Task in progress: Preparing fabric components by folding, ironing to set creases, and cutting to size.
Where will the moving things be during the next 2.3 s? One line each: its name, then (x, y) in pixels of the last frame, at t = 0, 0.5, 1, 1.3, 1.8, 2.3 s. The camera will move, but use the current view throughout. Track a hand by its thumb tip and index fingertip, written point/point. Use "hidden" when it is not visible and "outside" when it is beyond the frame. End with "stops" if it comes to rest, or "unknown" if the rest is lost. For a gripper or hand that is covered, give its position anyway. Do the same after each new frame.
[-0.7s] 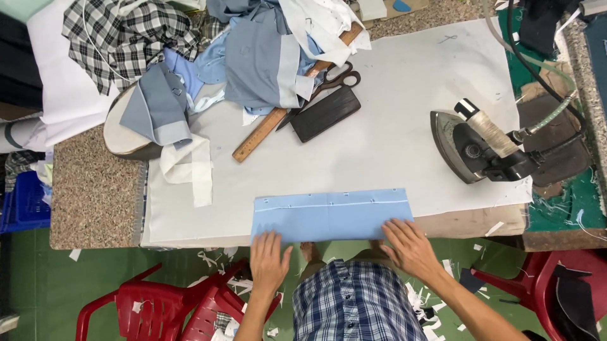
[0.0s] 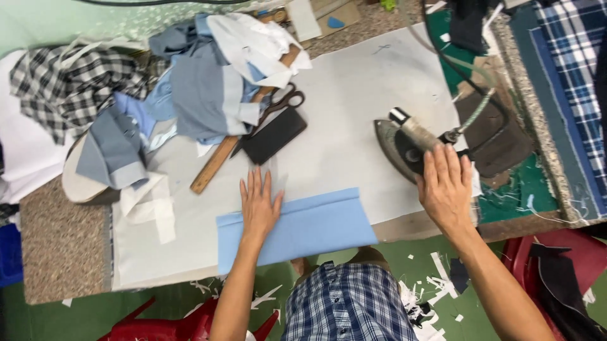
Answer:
steam iron: (417, 150) (416, 146) (355, 204) (258, 238) (220, 215) (283, 223)
black rectangular pressing block: (274, 135) (296, 150) (230, 221) (182, 239) (173, 242) (225, 245)
left hand: (282, 192)/(268, 171) (311, 159)/(303, 140) (241, 230)/(221, 217) (184, 246)/(168, 238) (174, 248)/(156, 241) (232, 257)/(225, 237)
right hand: (417, 174)/(425, 155) (405, 137)/(413, 118) (337, 226)/(335, 200) (233, 262)/(236, 242) (190, 232)/(203, 215) (248, 226)/(266, 219)

